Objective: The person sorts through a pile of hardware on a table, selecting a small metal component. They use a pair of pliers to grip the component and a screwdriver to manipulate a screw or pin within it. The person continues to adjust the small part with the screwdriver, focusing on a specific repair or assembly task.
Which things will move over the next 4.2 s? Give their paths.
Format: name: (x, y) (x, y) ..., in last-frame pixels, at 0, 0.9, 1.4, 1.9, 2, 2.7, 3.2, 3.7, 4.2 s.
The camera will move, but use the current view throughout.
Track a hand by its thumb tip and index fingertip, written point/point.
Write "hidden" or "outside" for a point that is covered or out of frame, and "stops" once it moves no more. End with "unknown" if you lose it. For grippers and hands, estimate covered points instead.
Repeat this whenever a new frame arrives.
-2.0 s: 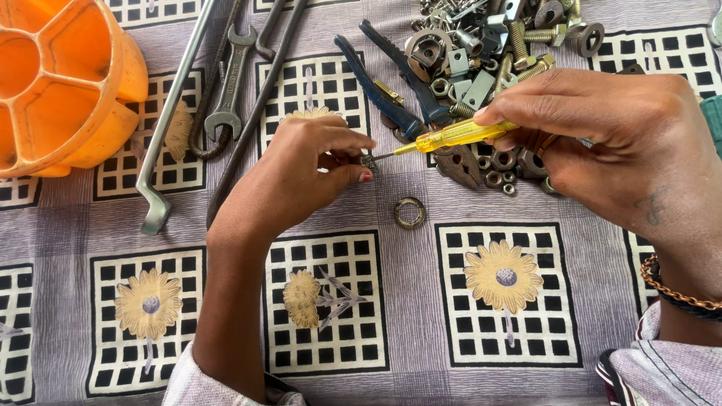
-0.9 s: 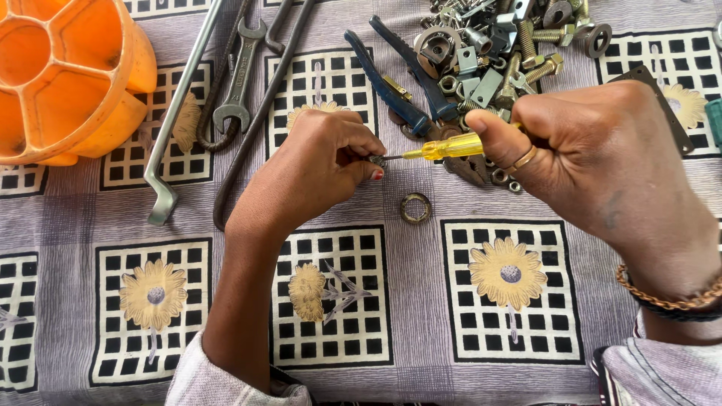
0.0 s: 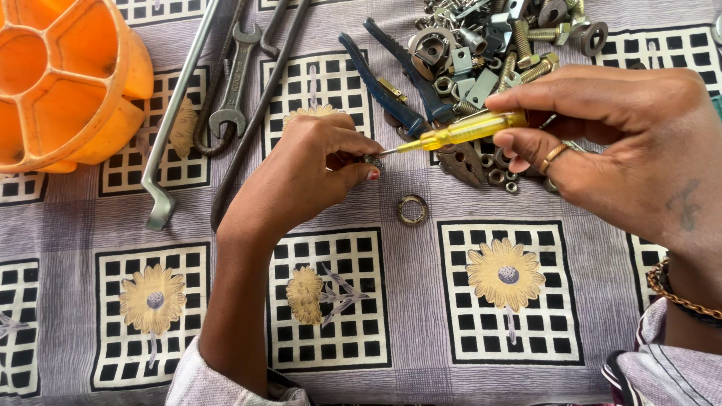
right hand: (508, 139)/(495, 104) (509, 137)/(500, 108) (501, 137)/(496, 111) (493, 118)/(511, 136) (496, 119)/(538, 158) (519, 124)/(501, 103) (514, 120)/(500, 100) (516, 119)/(498, 103) (521, 116)/(501, 100)

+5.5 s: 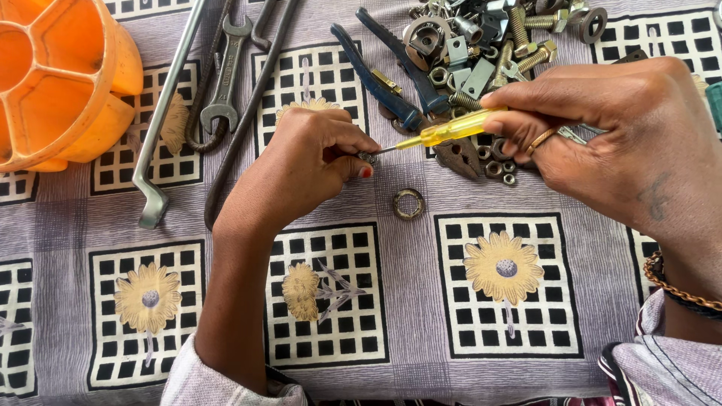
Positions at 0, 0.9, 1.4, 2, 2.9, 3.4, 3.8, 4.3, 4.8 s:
right hand: (494, 123)/(490, 100) (497, 124)/(494, 95) (503, 116)/(496, 91) (504, 118)/(495, 97) (497, 122)/(493, 98) (492, 136)/(491, 110) (493, 128)/(487, 103) (510, 140)/(477, 105) (484, 139)/(482, 116)

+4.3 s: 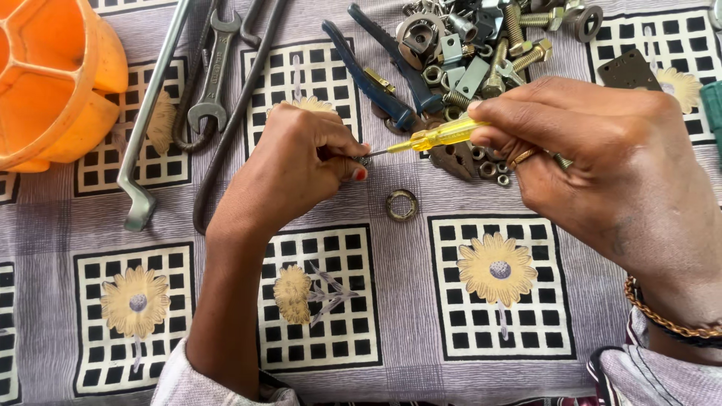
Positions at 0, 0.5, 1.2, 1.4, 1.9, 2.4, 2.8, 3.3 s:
yellow screwdriver: (442, 134) (447, 136) (490, 97) (483, 111) (628, 95) (627, 60) (627, 60) hidden
small metal component: (362, 160) (366, 158) (353, 135) (334, 98) (378, 135) (365, 130) (365, 130) hidden
blue-handled pliers: (414, 109) (414, 109) (414, 109) (414, 109) (414, 109) (413, 96) (426, 98) outside
left hand: (357, 162)/(366, 150) (356, 160)/(366, 148) (345, 145)/(359, 123) (339, 115)/(341, 88) (373, 145)/(381, 121) (326, 99)/(327, 87) (301, 140)/(290, 116) (415, 164)/(428, 143)
right hand: (513, 138)/(479, 103) (486, 137)/(484, 114) (551, 97)/(549, 75) (531, 128)/(520, 101) (675, 36)/(646, 13) (450, 125)/(467, 80) (442, 147)/(458, 68) (655, 36)/outside

